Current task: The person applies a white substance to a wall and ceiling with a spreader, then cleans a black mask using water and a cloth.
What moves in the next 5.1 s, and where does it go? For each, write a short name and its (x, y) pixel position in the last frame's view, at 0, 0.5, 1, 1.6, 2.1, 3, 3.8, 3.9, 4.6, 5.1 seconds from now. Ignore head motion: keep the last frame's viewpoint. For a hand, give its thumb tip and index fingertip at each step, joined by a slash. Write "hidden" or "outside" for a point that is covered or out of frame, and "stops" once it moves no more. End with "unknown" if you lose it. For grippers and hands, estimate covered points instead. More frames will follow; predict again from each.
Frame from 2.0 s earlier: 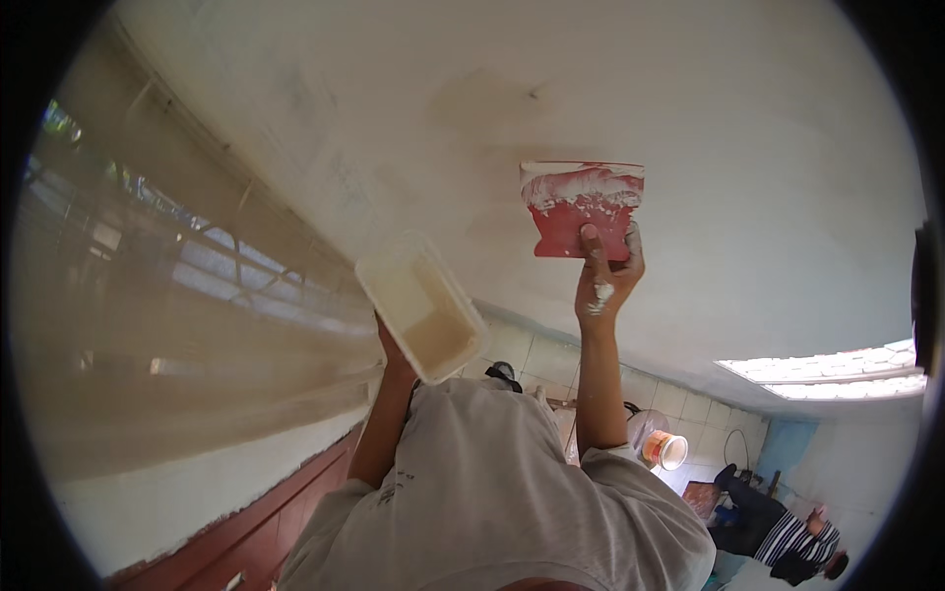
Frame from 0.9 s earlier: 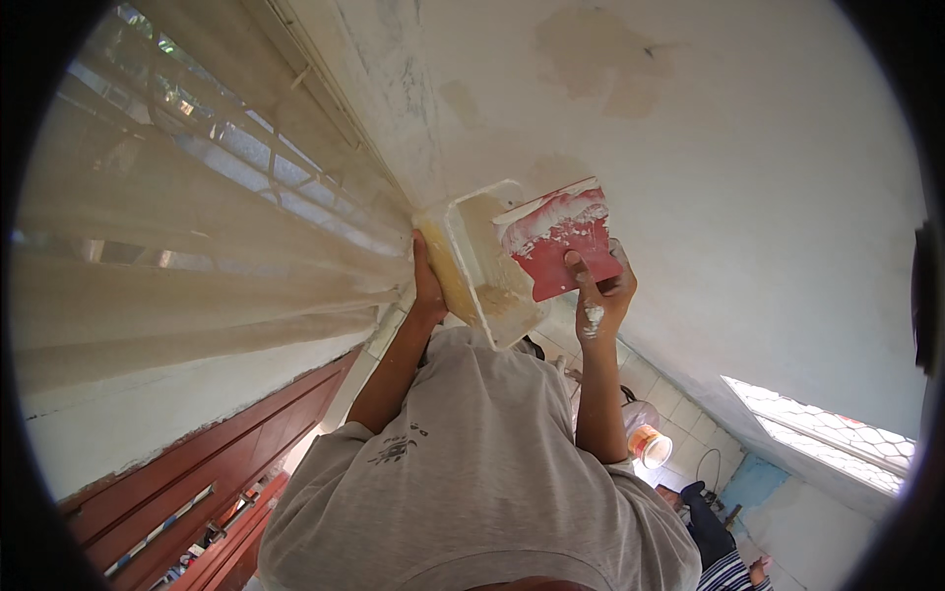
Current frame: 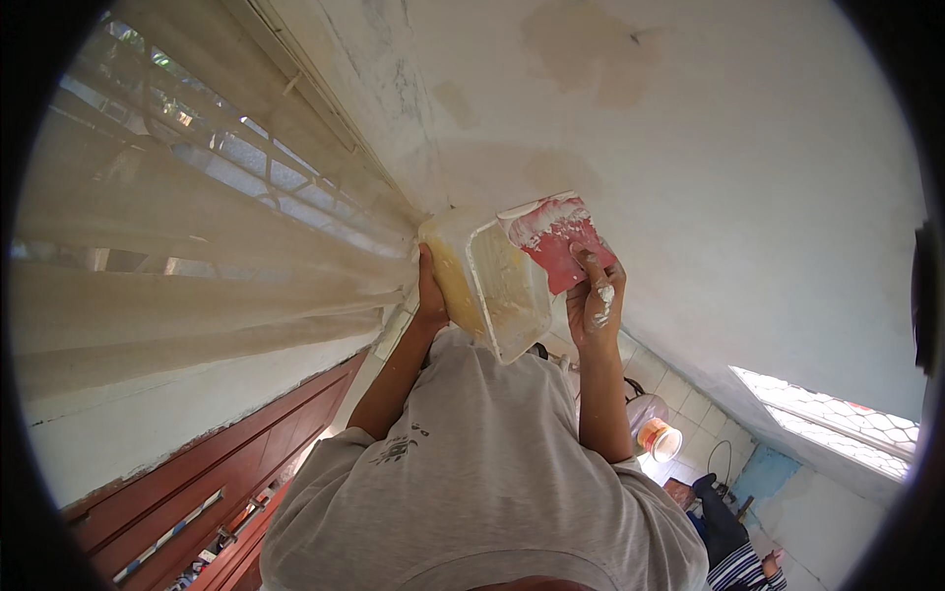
red plastic putty spreader: (558, 239) (559, 246) (562, 238) (536, 189) (770, 172) (551, 60) (609, 83) (735, 151) (737, 144) (559, 104)
translucent plastic putty tub: (489, 284) (479, 281) (471, 283) (455, 259) (447, 258) (434, 248) (449, 243) (456, 244) (471, 237) (463, 232)
left hand: (418, 245)/(464, 233) (409, 245)/(458, 233) (403, 249)/(453, 240) (393, 249)/(434, 236) (386, 243)/(427, 235) (376, 231)/(419, 225) (390, 232)/(430, 222) (396, 235)/(434, 224) (411, 231)/(449, 220) (404, 225)/(446, 215)
right hand: (583, 248)/(580, 238) (585, 253)/(582, 242) (587, 253)/(584, 241) (573, 205)/(547, 192) (744, 205)/(746, 161) (581, 92)/(572, 55) (637, 132)/(626, 93) (741, 207)/(743, 158) (743, 212)/(745, 160) (587, 122)/(567, 97)

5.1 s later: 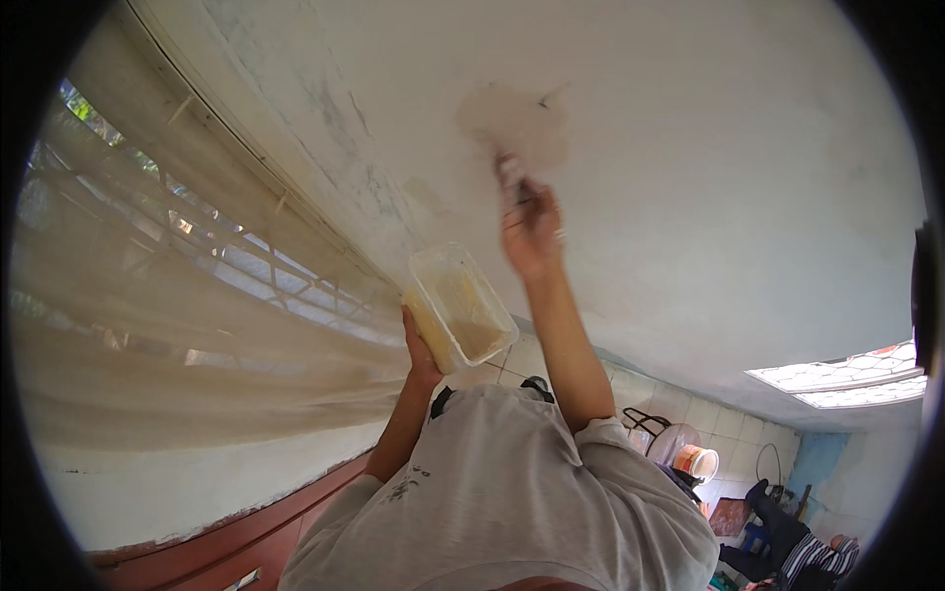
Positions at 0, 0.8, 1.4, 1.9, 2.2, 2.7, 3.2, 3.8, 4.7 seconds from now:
red plastic putty spreader: (514, 174) (589, 138) (581, 144) (531, 151) (639, 179) (636, 149) (576, 147) (527, 161) (648, 128)
translucent plastic putty tub: (459, 307) (442, 305) (440, 308) (443, 308) (446, 304) (455, 302) (453, 316) (444, 282) (434, 285)
left hand: (405, 309)/(441, 294) (385, 305)/(422, 293) (385, 312)/(420, 298) (389, 314)/(422, 298) (394, 316)/(426, 297) (408, 320)/(432, 295) (409, 340)/(430, 311) (391, 287)/(425, 270) (382, 283)/(415, 271)
right hand: (541, 184)/(519, 166) (629, 180)/(612, 145) (618, 179)/(601, 144) (571, 175)/(548, 141) (662, 220)/(624, 167) (662, 198)/(627, 148) (625, 186)/(589, 146) (561, 169)/(532, 152) (663, 186)/(635, 129)

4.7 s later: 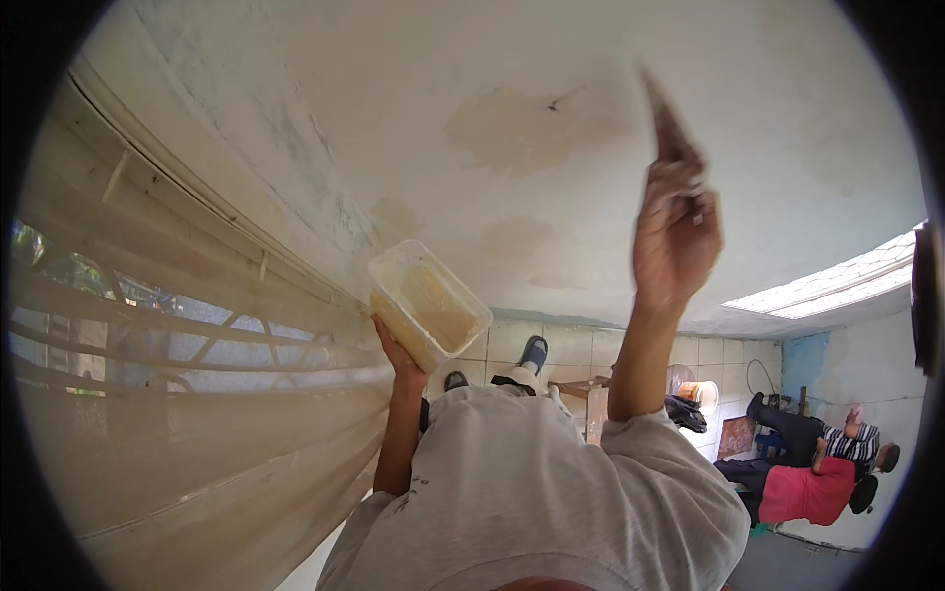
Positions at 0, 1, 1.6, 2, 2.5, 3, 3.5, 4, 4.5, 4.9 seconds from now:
red plastic putty spreader: (672, 130) (514, 159) (496, 153) (668, 196) (652, 123) (543, 276) (465, 322) (438, 338) (444, 340) (458, 344)
translucent plastic putty tub: (428, 304) (433, 293) (435, 294) (436, 294) (441, 299) (444, 303) (447, 328) (444, 337) stops
left hand: (375, 317)/(402, 294) (380, 303)/(409, 284) (381, 306)/(409, 285) (383, 306)/(411, 286) (384, 307)/(416, 289) (384, 303)/(417, 281) (405, 323)/(424, 298) (411, 332)/(429, 308) (411, 331)/(429, 307) (403, 326)/(420, 301)
right hand: (693, 185)/(657, 130) (553, 194)/(518, 157) (537, 181)/(506, 156) (668, 227)/(650, 180) (685, 176)/(681, 141) (566, 299)/(564, 285) (478, 341)/(469, 317) (459, 355)/(457, 338) (473, 354)/(462, 323) (480, 351)/(478, 328)

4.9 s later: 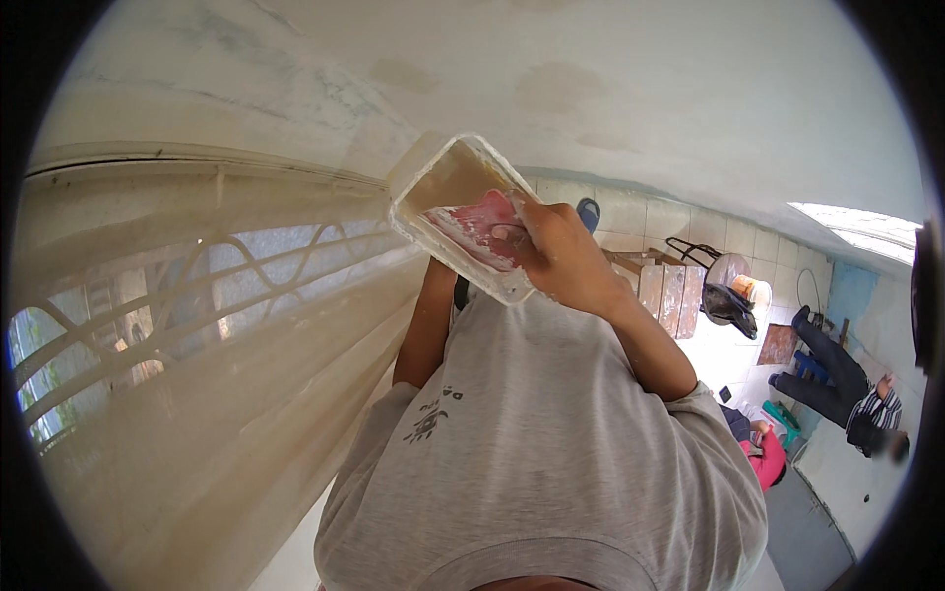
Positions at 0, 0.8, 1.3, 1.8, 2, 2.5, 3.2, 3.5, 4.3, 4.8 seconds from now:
red plastic putty spreader: (481, 229) (539, 75) (771, 25) (558, 29) (570, 21) (572, 35) (530, 97) (523, 142) (510, 174) (492, 197)
translucent plastic putty tub: (470, 216) (460, 186) (457, 182) (460, 179) (465, 179) (469, 175) (476, 185) (488, 198) stops
left hand: (423, 204)/(442, 173) (391, 202)/(419, 165) (391, 205)/(418, 169) (390, 200)/(417, 165) (393, 197)/(421, 164) (395, 192)/(426, 159) (394, 184)/(438, 151) (401, 184)/(451, 155) (406, 188)/(453, 157) (410, 190)/(470, 154)
right hand: (509, 237)/(506, 207) (583, 79)/(549, 71) (792, 88)/(774, 35) (598, 46)/(572, 35) (612, 43)/(585, 29) (609, 55)/(582, 42) (562, 122)/(544, 125) (535, 179)/(535, 173) (545, 214)/(516, 159) (540, 234)/(506, 188)

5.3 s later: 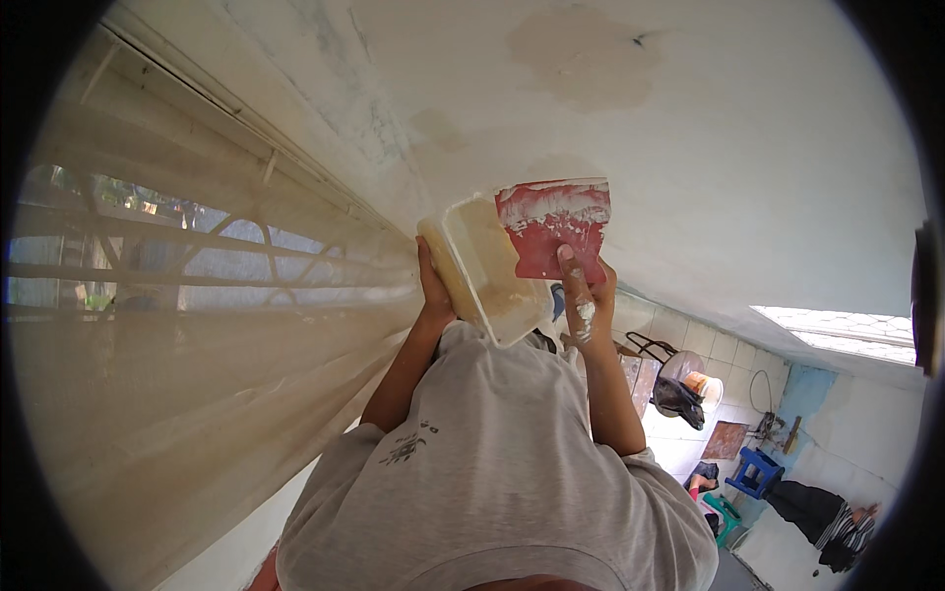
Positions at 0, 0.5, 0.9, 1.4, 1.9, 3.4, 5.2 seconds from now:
red plastic putty spreader: (555, 228) (513, 240) (514, 255) (545, 158) (730, 159) (557, 159) (633, 183)
translucent plastic putty tub: (487, 269) (485, 271) (477, 257) (462, 250) (457, 240) (455, 246) (440, 252)
left hand: (415, 239)/(467, 224) (417, 238)/(472, 221) (411, 237)/(463, 220) (402, 244)/(438, 219) (395, 242)/(432, 218) (395, 247)/(430, 225) (386, 263)/(416, 240)
right hand: (563, 252)/(555, 247) (540, 286)/(526, 234) (541, 291)/(529, 252) (582, 171)/(546, 156) (739, 210)/(733, 166) (591, 165)/(571, 140) (653, 195)/(648, 190)

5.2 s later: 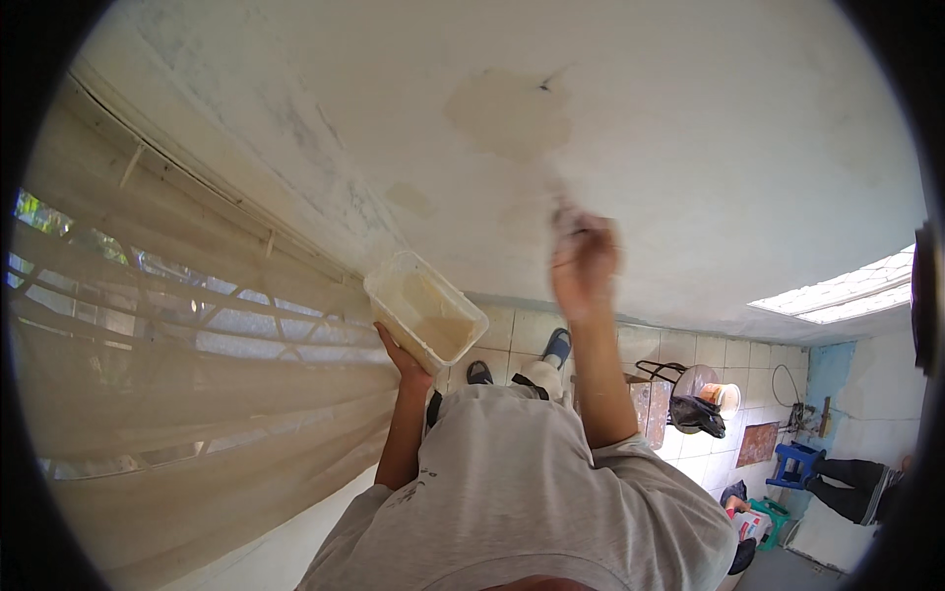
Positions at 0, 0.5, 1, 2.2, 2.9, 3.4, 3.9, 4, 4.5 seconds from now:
red plastic putty spreader: (567, 211) (690, 193) (515, 214) (530, 220) (525, 232) (509, 186) (534, 127) (511, 118) (514, 205)
translucent plastic putty tub: (425, 310) (430, 303) hidden (439, 300) (445, 298) (440, 297) (427, 305) stops
right hand: (589, 218)/(581, 214) (692, 232)/(689, 198) (518, 231)/(513, 235) (533, 242)/(533, 219) (526, 260)/(507, 237) (513, 218)/(490, 188) (528, 178)/(507, 128) (512, 169)/(486, 118) (517, 231)/(497, 192)

